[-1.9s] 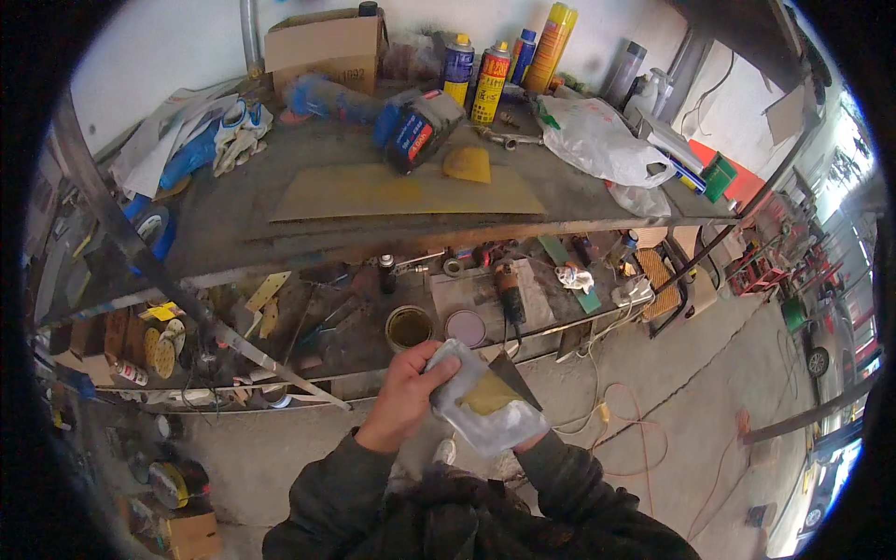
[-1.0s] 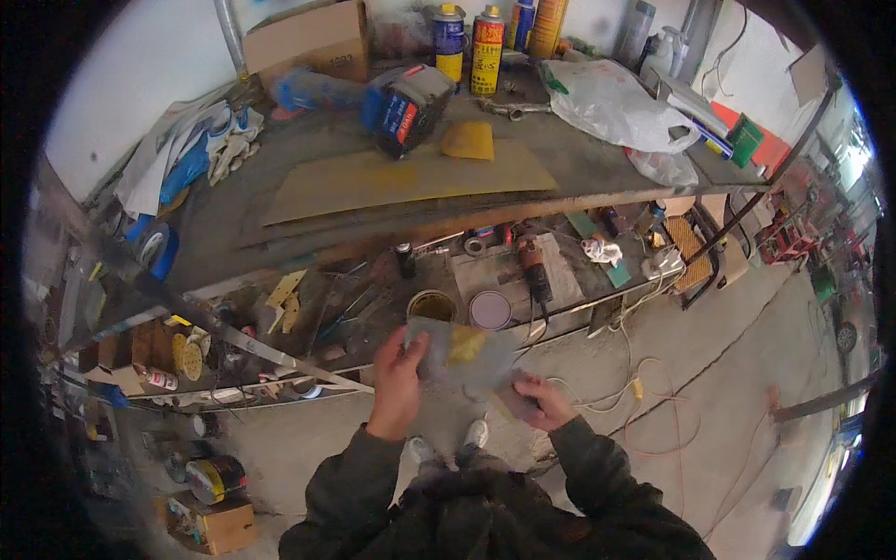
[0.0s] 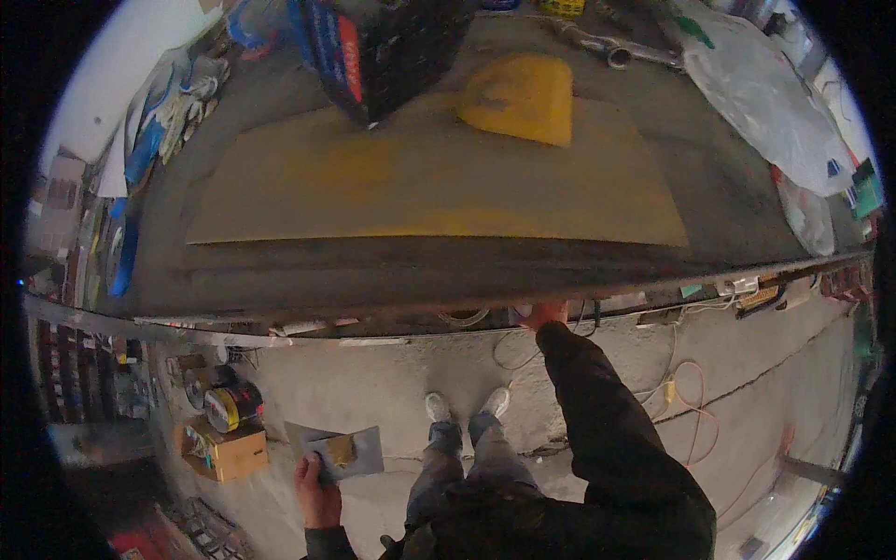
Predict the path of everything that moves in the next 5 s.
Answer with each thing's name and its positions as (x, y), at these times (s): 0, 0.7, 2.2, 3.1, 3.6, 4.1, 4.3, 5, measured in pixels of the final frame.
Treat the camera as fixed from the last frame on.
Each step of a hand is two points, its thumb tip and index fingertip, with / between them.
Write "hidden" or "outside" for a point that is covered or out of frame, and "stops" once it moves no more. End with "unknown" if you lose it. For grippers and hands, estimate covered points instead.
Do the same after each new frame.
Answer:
metal scraper with a blob of yellow putty: (347, 452) (359, 456) outside outside outside hidden hidden hidden
flat rectangular metal putty spreader: (298, 438) (307, 437) outside outside outside hidden hidden hidden
round pinkish can lid: (522, 309) hidden outside hidden hidden hidden hidden hidden
left hand: (312, 454)/(314, 451) (321, 458)/(325, 447) outside outside unknown
right hand: (512, 317)/(534, 282) (445, 323)/(464, 288) outside outside outside unknown

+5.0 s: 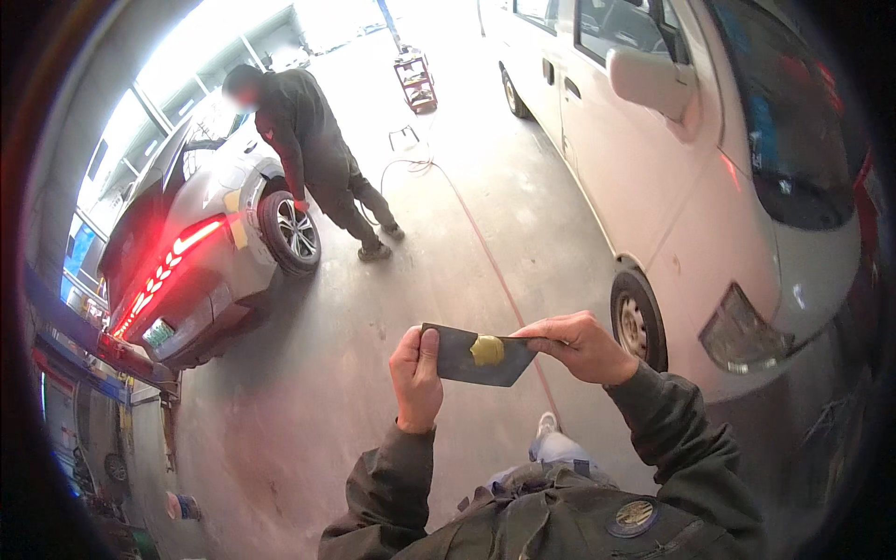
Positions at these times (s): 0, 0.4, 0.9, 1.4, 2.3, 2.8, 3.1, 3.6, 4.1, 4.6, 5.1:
metal scraper with a blob of yellow putty: (476, 356) (445, 178) (435, 99) (433, 65) (435, 34) (439, 27) (437, 23) (442, 20) (442, 19) (457, 17) (481, 13)
flat rectangular metal putty spreader: (521, 337) (482, 170) (447, 95) (442, 55) (446, 24) (443, 23) (443, 23) (447, 17) (455, 16) (462, 19) (489, 16)
left hand: (430, 328)/(444, 338) (414, 174)/(427, 180) (418, 97)/(421, 105) (422, 64)/(426, 68) (427, 33)/(430, 35) (434, 26)/(436, 29) (430, 23)/(431, 26) (437, 19)/(438, 21) (436, 18)/(438, 19) (455, 15)/(455, 16) (478, 10)/(481, 11)
right hand: (532, 341)/(514, 327) (473, 191)/(456, 177) (449, 102)/(440, 96) (447, 58)/(441, 54) (445, 28)/(441, 26) (446, 25)/(442, 23) (444, 25)/(440, 24) (448, 17)/(445, 17) (456, 15)/(456, 15) (464, 17)/(463, 18) (492, 15)/(492, 16)

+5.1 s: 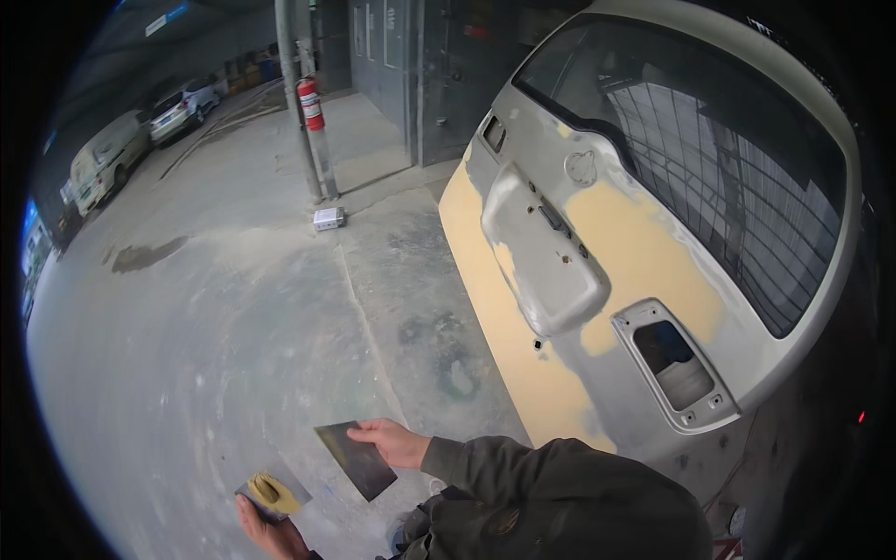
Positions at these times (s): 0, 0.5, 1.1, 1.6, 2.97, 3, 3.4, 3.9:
metal scraper with a blob of yellow putty: (273, 493) (255, 296) (322, 195) (401, 155) (545, 191) (539, 187) (496, 203) (488, 207)
flat rectangular metal putty spreader: (356, 458) (378, 330) (400, 257) (437, 222) (548, 225) (555, 229) (612, 209) (613, 212)
left hand: (239, 503)/(243, 485) (230, 286)/(242, 284) (307, 183)/(315, 184) (395, 141)/(402, 145) (531, 169)/(536, 181) (527, 165)/(531, 177) (488, 178)/(493, 186) (482, 181)/(486, 189)
right hand: (349, 431)/(337, 436) (390, 311)/(382, 310) (413, 250)/(407, 250) (450, 221)/(451, 221) (527, 229)/(538, 211) (531, 233)/(543, 215) (595, 213)/(603, 196) (596, 217)/(601, 200)

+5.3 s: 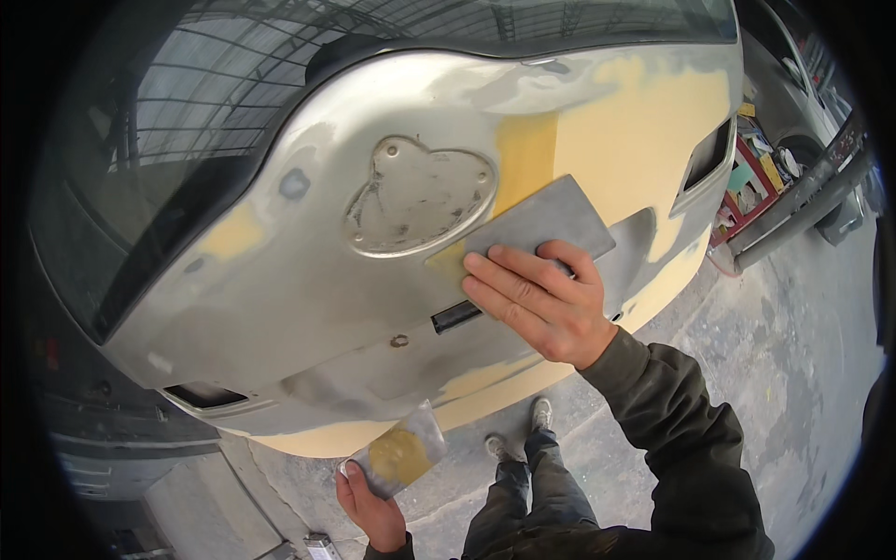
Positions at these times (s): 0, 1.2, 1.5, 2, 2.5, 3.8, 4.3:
metal scraper with a blob of yellow putty: (396, 454) (396, 449) (396, 450) (400, 452) (400, 449) (409, 429) (403, 439)
flat rectangular metal putty spreader: (521, 241) (511, 269) (518, 289) (495, 255) (513, 294) (574, 189) (564, 262)
left hand: (344, 466)/(355, 456) (345, 458)/(355, 447) (346, 460)/(354, 448) (347, 460)/(357, 447) (349, 457)/(360, 445) (340, 432)/(361, 426) (339, 442)/(356, 433)
right hand: (504, 292)/(473, 273) (495, 313)/(469, 294) (505, 327)/(482, 313) (482, 300)/(454, 280) (503, 333)/(478, 319) (561, 236)/(530, 206) (548, 301)/(529, 284)

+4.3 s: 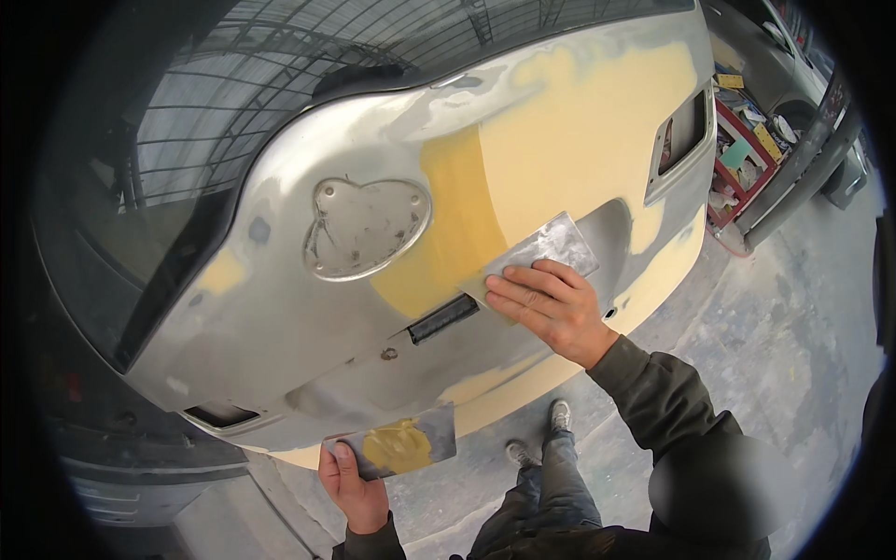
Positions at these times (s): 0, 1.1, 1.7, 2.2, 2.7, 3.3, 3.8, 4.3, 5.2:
metal scraper with a blob of yellow putty: (393, 444) (497, 356) (441, 384) (419, 369) (410, 357) (407, 355) (405, 353) (402, 358) (400, 363)
flat rectangular metal putty spreader: (532, 266) (629, 352) (635, 236) (563, 116) (539, 118) (528, 102) (529, 150) (502, 125) (532, 199)
left hand: (334, 447)/(350, 439) (425, 374)/(452, 362) (374, 423)/(394, 402) (349, 402)/(366, 380) (334, 381)/(357, 362) unknown
right hand: (521, 305)/(497, 291) (622, 417)/(595, 396) (655, 212)/(636, 202) (563, 166)/(516, 129) (537, 170)/(496, 136) (527, 150)/(481, 120) (530, 198)/(485, 166) (501, 180)/(455, 140) (527, 243)/(492, 222)

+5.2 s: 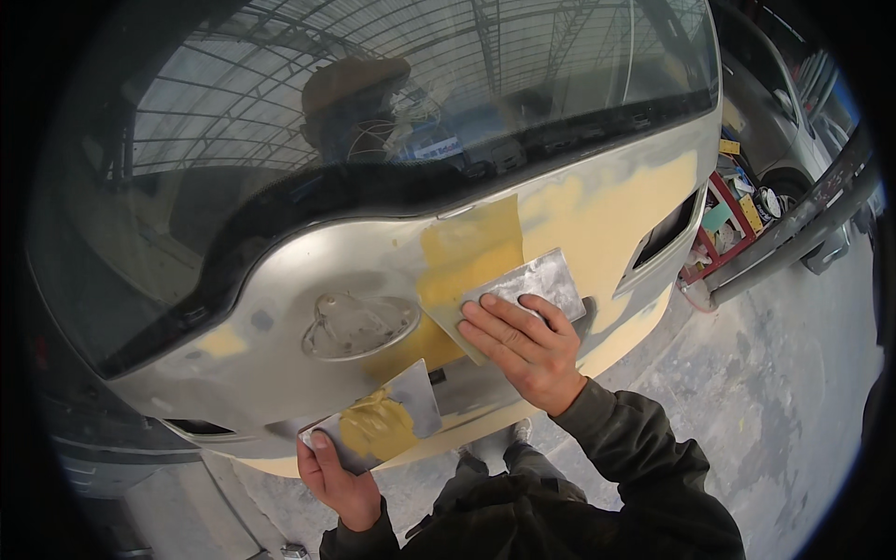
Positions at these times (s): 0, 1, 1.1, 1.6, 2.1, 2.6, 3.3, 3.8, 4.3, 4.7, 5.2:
metal scraper with a blob of yellow putty: (375, 423) (371, 445) (371, 449) (462, 471) (386, 446) (391, 447) (401, 470) (490, 451) (455, 439) (402, 477) (396, 481)
flat rectangular metal putty spreader: (507, 304) (508, 341) (507, 343) (508, 438) (590, 270) (558, 260) (556, 324) (566, 412) (527, 452) (523, 356) (514, 338)
left hand: (310, 438)/(321, 417) (310, 461)/(322, 444) (310, 467)/(323, 450) (407, 464)/(416, 455) (319, 459)/(335, 445) (329, 465)/(340, 445) (337, 486)/(343, 462) (438, 449)/(447, 439) (399, 453)/(414, 442) (356, 488)/(362, 474) (362, 490)/(368, 478)
right hand: (495, 340)/(468, 322) (496, 368)/(475, 356) (497, 369)/(476, 357) (543, 428)/(527, 412) (590, 303)/(563, 275) (552, 304)/(524, 279) (552, 358)/(533, 344) (583, 411)/(565, 403) (522, 491)/(499, 482) (513, 382)/(497, 374) (500, 364)/(484, 358)

